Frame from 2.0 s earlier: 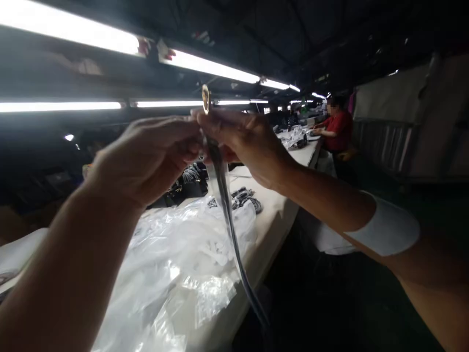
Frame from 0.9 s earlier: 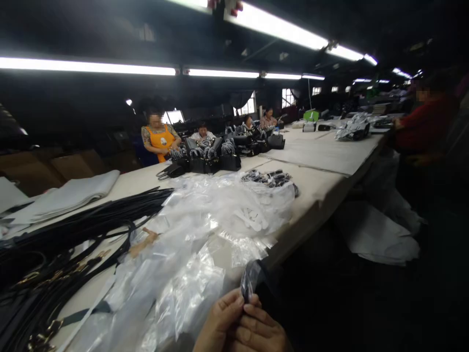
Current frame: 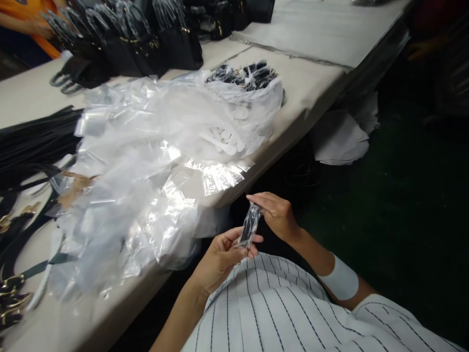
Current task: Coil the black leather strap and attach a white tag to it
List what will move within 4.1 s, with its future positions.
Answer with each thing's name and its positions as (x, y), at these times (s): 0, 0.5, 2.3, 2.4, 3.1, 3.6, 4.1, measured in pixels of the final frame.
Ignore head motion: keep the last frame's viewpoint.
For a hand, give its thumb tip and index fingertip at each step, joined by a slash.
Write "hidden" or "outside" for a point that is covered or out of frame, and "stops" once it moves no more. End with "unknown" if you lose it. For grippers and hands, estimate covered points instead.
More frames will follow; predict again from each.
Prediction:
black leather strap in clear plastic sleeve: (250, 226) (255, 223) hidden hidden (240, 245) (220, 234) (224, 220)
left hand: (251, 250)/(257, 234) (249, 238)/(260, 244) unknown

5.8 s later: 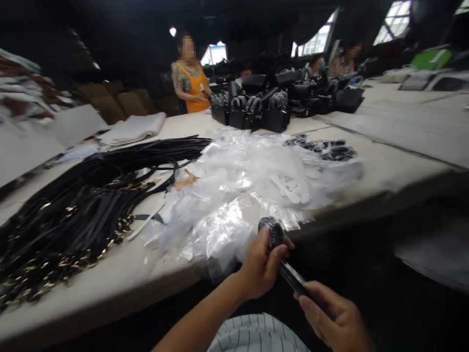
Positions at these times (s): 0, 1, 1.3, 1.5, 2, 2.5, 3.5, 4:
black leather strap in clear plastic sleeve: (276, 241) (298, 273) (301, 289) (300, 274) (289, 240) (293, 232) (298, 274) (290, 266)
left hand: (283, 246)/(287, 232) (286, 249)/(312, 271) (290, 265)/(311, 292) (292, 252)/(314, 265) (274, 223)/(296, 219) (292, 227)/(297, 212) (289, 282)/(294, 272) (276, 248)/(285, 253)
right hand: (296, 294)/(292, 298) (314, 252)/(300, 267) (333, 264)/(322, 270) (328, 260)/(305, 268) (308, 270)/(308, 241) (305, 255)/(282, 259) (329, 261)/(318, 277) outside

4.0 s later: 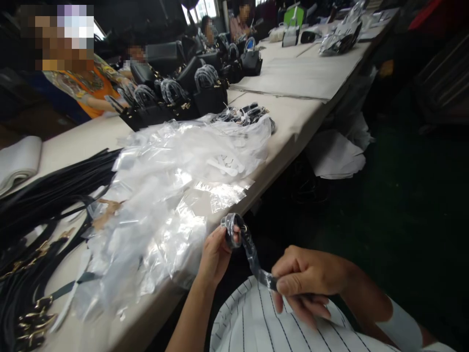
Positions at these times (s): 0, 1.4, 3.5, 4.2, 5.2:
black leather strap in clear plastic sleeve: (237, 237) (246, 238) (229, 227) (254, 257) (239, 235)
left hand: (227, 227)/(236, 226) (250, 244)/(260, 246) (233, 244)/(231, 224) (252, 277)/(263, 278) (221, 236)/(238, 241)
right hand: (278, 287)/(283, 314) (255, 224)/(246, 212) unknown

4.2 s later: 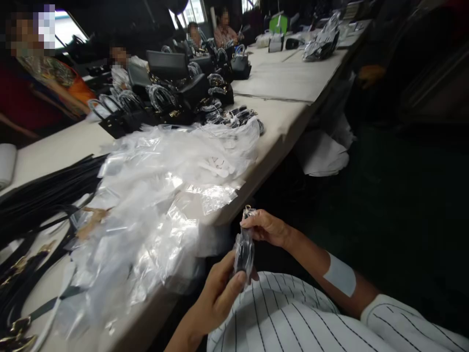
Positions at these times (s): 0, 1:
black leather strap in clear plastic sleeve: (244, 254) (228, 234)
left hand: (242, 274)/(253, 274) (210, 235)/(227, 239)
right hand: (240, 223)/(250, 229) (231, 223)/(225, 212)

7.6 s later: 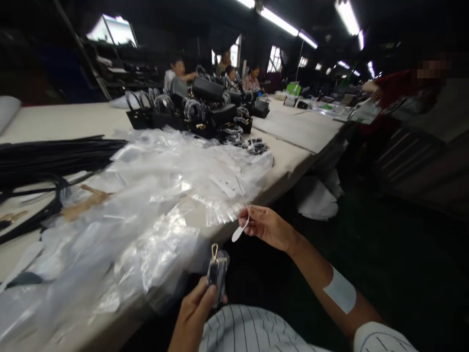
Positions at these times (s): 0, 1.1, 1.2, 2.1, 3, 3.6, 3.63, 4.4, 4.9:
black leather strap in clear plastic sleeve: (218, 275) (232, 273) (232, 277) (233, 295) (237, 302) (238, 300) (239, 300) (239, 305) (238, 304)
white tag: (240, 231) (262, 278) (259, 280) (243, 294) (249, 310) (243, 307) (243, 307) (236, 306) (238, 304)
left hand: (216, 286)/(224, 302) (238, 290)/(239, 278) (236, 292)/(235, 283) (235, 303)/(226, 287) (240, 306)/(235, 306) (246, 315)/(247, 304) (245, 313)/(247, 302) (234, 299)/(233, 305) (235, 299)/(234, 305)
right hand: (250, 210)/(242, 216) (240, 279)/(242, 275) (240, 281)/(241, 278) (236, 304)/(236, 295) (244, 320)/(244, 312) (246, 303)/(240, 302) (245, 303)/(240, 302) (238, 306)/(238, 309) (237, 304)/(240, 306)

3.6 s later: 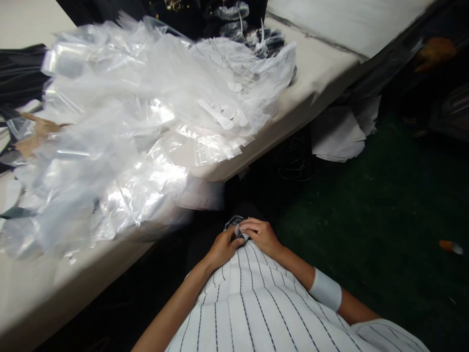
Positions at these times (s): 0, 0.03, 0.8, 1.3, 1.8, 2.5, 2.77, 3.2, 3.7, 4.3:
left hand: (242, 237)/(244, 229) (242, 236)/(244, 228) (231, 226)/(231, 230) (232, 226)/(232, 230) (233, 229)/(235, 234) (233, 233)/(235, 236) (233, 234)/(233, 237) (234, 234)/(233, 237) (229, 230)/(229, 232) (229, 227)/(231, 230)
right hand: (242, 230)/(237, 229) (242, 230)/(237, 229) (236, 231)/(236, 233) (234, 230)/(238, 231) (232, 232)/(235, 233) (234, 235)/(237, 236) (235, 234)/(236, 231) (233, 232)/(236, 235) (238, 229)/(241, 234) (239, 226)/(240, 230)

